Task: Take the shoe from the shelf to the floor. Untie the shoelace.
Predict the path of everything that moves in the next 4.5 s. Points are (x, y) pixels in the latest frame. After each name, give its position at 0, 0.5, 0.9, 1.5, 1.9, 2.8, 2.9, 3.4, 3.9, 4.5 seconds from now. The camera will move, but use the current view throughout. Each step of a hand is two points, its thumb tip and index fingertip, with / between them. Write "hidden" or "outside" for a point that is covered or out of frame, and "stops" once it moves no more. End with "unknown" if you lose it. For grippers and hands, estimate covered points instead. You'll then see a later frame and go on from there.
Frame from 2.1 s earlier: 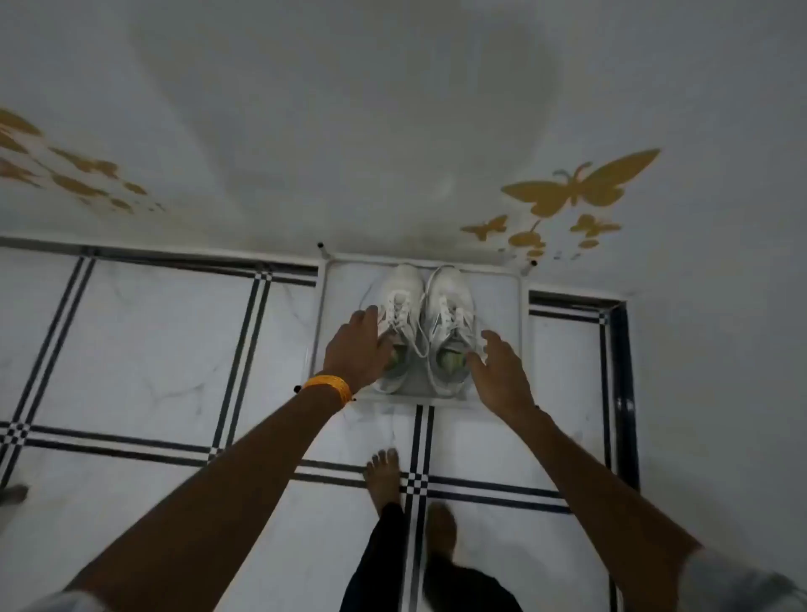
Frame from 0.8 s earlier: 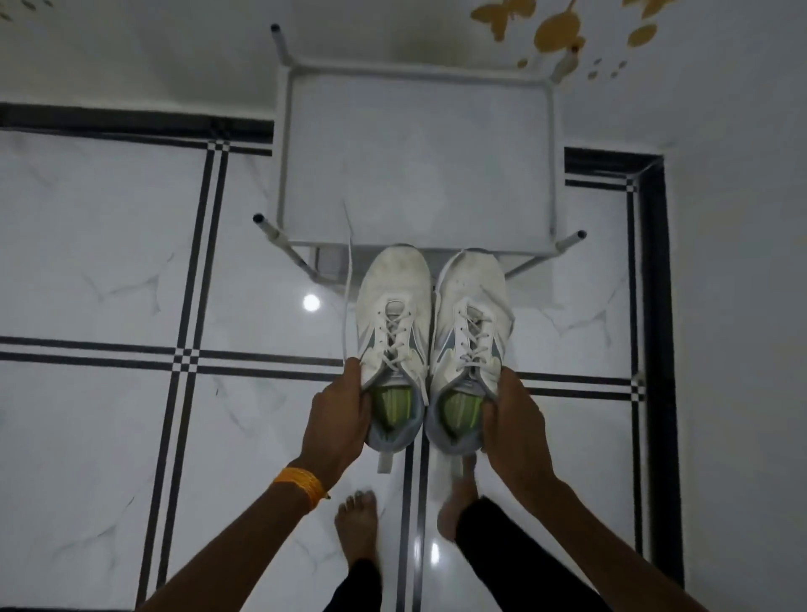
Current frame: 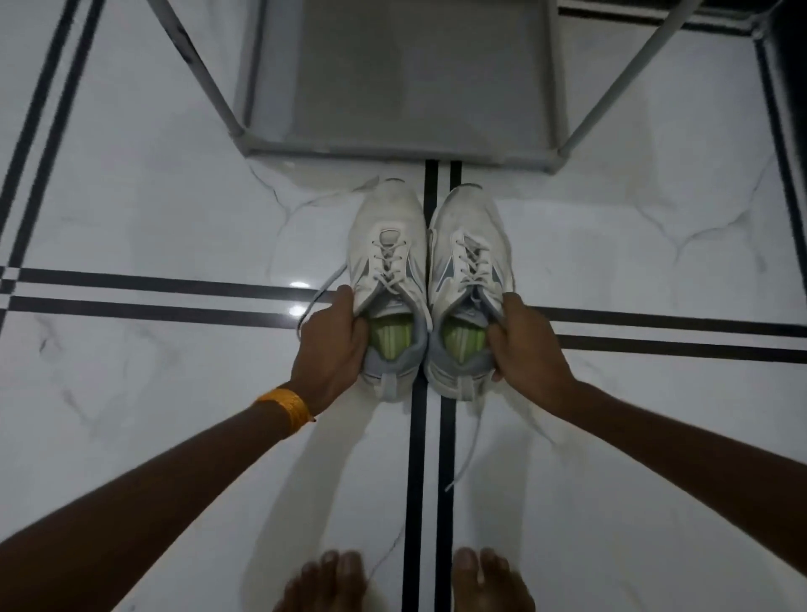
white sneaker with green insole: (390, 284) (388, 304) (389, 310) (388, 311) (380, 352) (382, 362) (382, 364) (386, 345) (385, 352) (387, 307)
white sneaker with green insole: (467, 288) (468, 306) stops
left hand: (359, 311)/(358, 307) (372, 285)/(369, 286) (367, 283)/(366, 295) (390, 301)/(362, 303) (363, 250)/(337, 288) (407, 225)/(397, 250) (412, 264)/(403, 248) (417, 213)/(397, 185) (403, 205)/(408, 234) (254, 265)/(244, 270)
right hand: (492, 318)/(493, 321) (400, 304)/(415, 304) (450, 289)/(436, 299) (401, 310)/(429, 309) (458, 232)/(502, 267) (432, 216)/(442, 242) (434, 192)/(439, 223) (482, 149)/(492, 156) (392, 233)/(405, 221) (528, 288)/(540, 285)

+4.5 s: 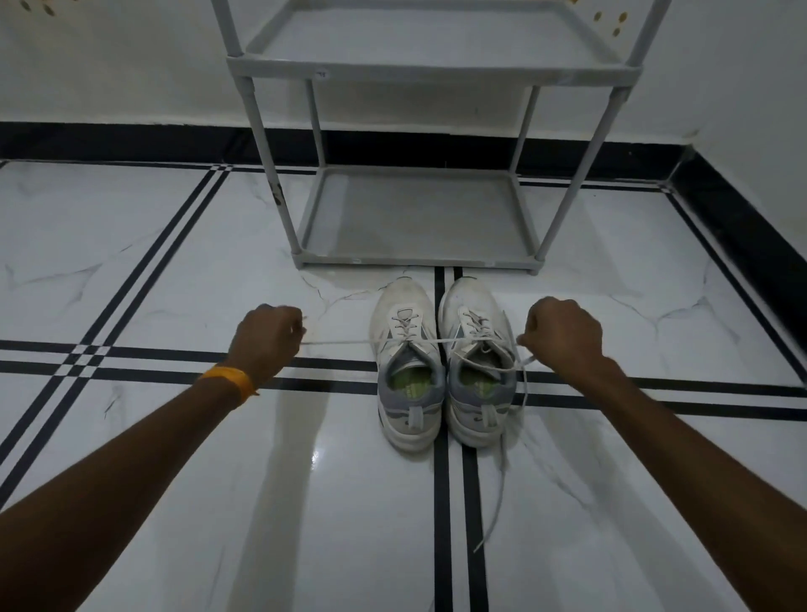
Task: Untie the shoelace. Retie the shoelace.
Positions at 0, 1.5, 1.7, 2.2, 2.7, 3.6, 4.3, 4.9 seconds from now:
left hand: (303, 328)/(293, 333) (385, 357)/(380, 349) (380, 335)/(367, 355) (394, 322)/(402, 316) (409, 324)/(393, 315) (414, 340)/(402, 333) (408, 332)/(412, 348) (373, 326)/(381, 322)
right hand: (526, 339)/(534, 335) (437, 362)/(439, 368) (421, 325)/(416, 339) (418, 330)/(407, 316) (417, 333)/(420, 324) (416, 333)/(409, 330) (419, 326)/(418, 333) (442, 337)/(450, 343)

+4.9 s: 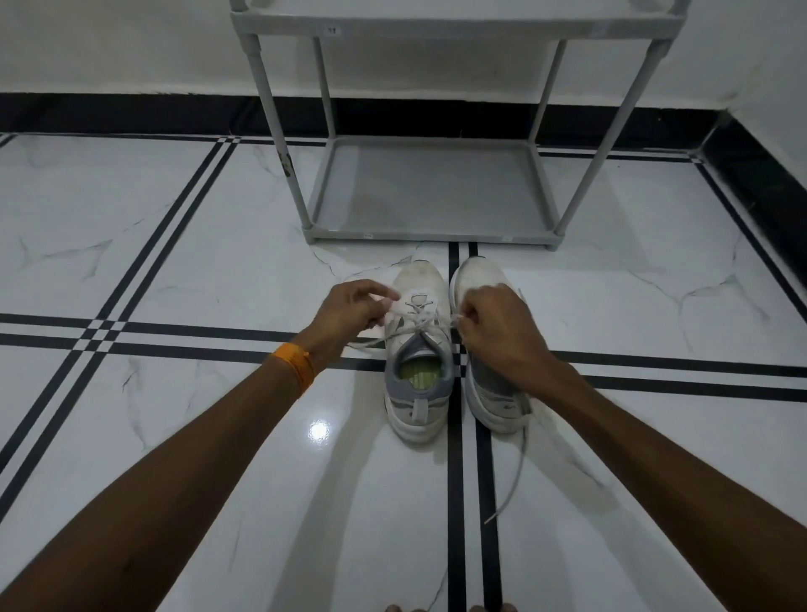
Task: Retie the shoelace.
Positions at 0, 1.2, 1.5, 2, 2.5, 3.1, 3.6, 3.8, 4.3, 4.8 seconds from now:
white sneaker with green insole: (419, 350) (415, 349) (418, 351) (420, 351) (419, 351) (418, 354) (418, 359) (417, 359) (358, 354) (367, 349)
left hand: (386, 302)/(394, 299) (352, 334)/(347, 328) (375, 329)/(362, 310) (403, 316)/(397, 324) (385, 319)/(382, 285) (416, 346)/(419, 330) (394, 362)/(398, 345) (397, 360)/(397, 345) (351, 329)/(342, 325) (502, 322)/(496, 323)
right hand: (457, 314)/(465, 321) (487, 340)/(484, 332) (464, 337)/(482, 333) (440, 338)/(455, 352) (440, 338)/(457, 350) (444, 345)/(447, 345) (446, 357)/(452, 351) (447, 351)/(451, 349) (380, 342)/(385, 355) (527, 337)/(526, 332)

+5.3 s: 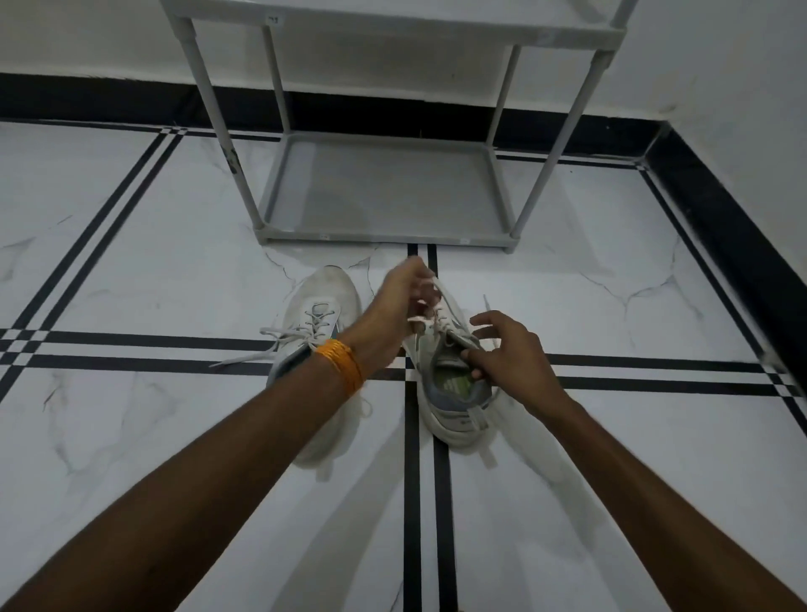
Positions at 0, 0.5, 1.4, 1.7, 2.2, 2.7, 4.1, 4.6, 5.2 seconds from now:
white sneaker with green insole: (448, 353) (437, 353) (423, 358) stops
left hand: (429, 276)/(429, 293) (348, 284)/(295, 256) (422, 345)/(400, 343) (409, 282)/(376, 313) (458, 306)/(439, 297) (430, 260)/(438, 296) (435, 286)/(433, 293) (423, 275)/(425, 283) (404, 326)/(411, 313)
right hand: (465, 349)/(471, 322) (458, 337)/(468, 343) (436, 351)/(465, 355) (463, 328)/(496, 339) (435, 255)/(454, 263) (441, 278)/(441, 284) (452, 280)/(447, 290) (460, 283)/(461, 295) (462, 343)/(459, 334)

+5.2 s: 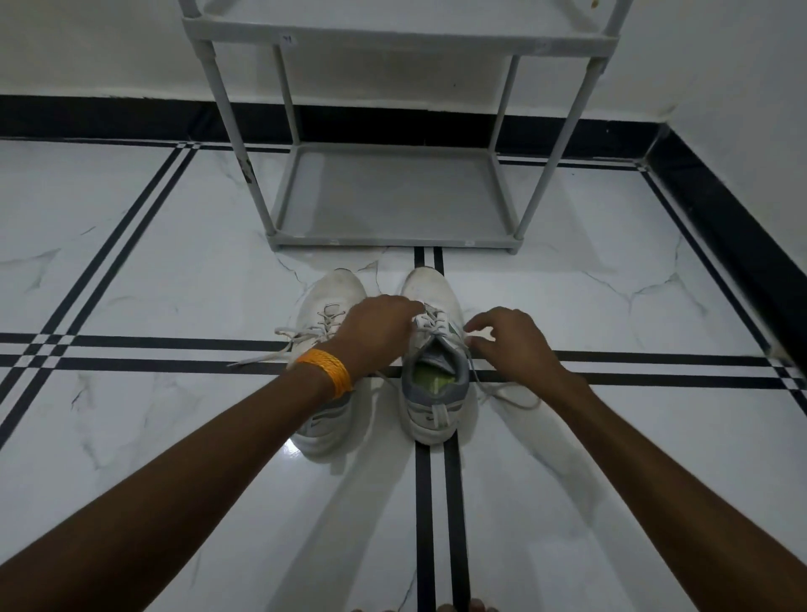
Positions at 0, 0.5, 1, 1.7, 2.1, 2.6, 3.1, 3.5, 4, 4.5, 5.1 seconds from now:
left hand: (412, 323)/(419, 311) (393, 339)/(401, 336) (391, 346)/(397, 343) (419, 312)/(426, 316) (423, 311)/(432, 306) (435, 328)/(429, 327) (430, 319)/(425, 320) (432, 323)/(421, 315) (425, 330)/(429, 322) (423, 327)/(431, 339) (425, 325)/(434, 333)
right hand: (469, 339)/(466, 330) (465, 350)/(469, 340) (469, 353)/(474, 360) (440, 321)/(432, 313) (436, 318)/(435, 317) (438, 329)/(445, 317) (436, 329)/(439, 321) (439, 327)/(431, 311) (441, 331)/(444, 336) (432, 327)/(435, 327) (433, 325)/(441, 313)

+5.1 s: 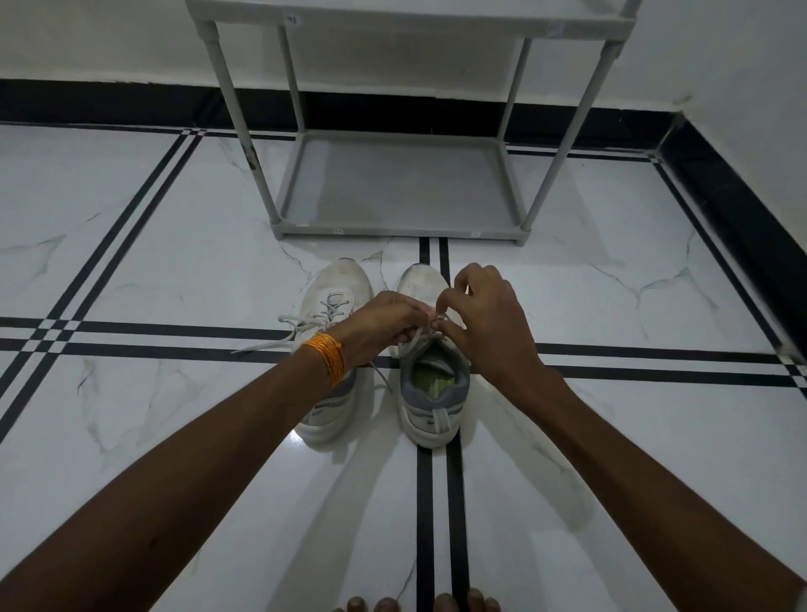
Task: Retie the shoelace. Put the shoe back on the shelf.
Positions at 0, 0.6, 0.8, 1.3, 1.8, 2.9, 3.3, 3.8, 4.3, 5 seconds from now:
white sneaker with green insole: (329, 347) (329, 347) (329, 347) (329, 347) (329, 347) (329, 347) (329, 347) (329, 347) (329, 347) (349, 313)
white sneaker with green insole: (431, 353) (428, 348) (428, 349) (424, 346) (421, 347) (426, 349) (424, 352) (427, 353) (426, 352) (421, 327)
left hand: (429, 316)/(437, 325) (397, 325)/(405, 324) (399, 325)/(401, 324) (394, 311)/(392, 314) (368, 306)/(370, 297) (403, 306)/(417, 282) (414, 338)/(420, 326) (407, 348)/(407, 343) (386, 318)/(393, 298) (328, 338)/(324, 320)
right hand: (437, 317)/(445, 305) (475, 354)/(484, 360) (478, 340)/(477, 353) (471, 337)/(481, 351) (474, 349)/(485, 356) (453, 326)/(460, 307) (444, 338)/(450, 343) (453, 335)/(454, 339) (452, 332)/(458, 328) (443, 345)/(445, 329)

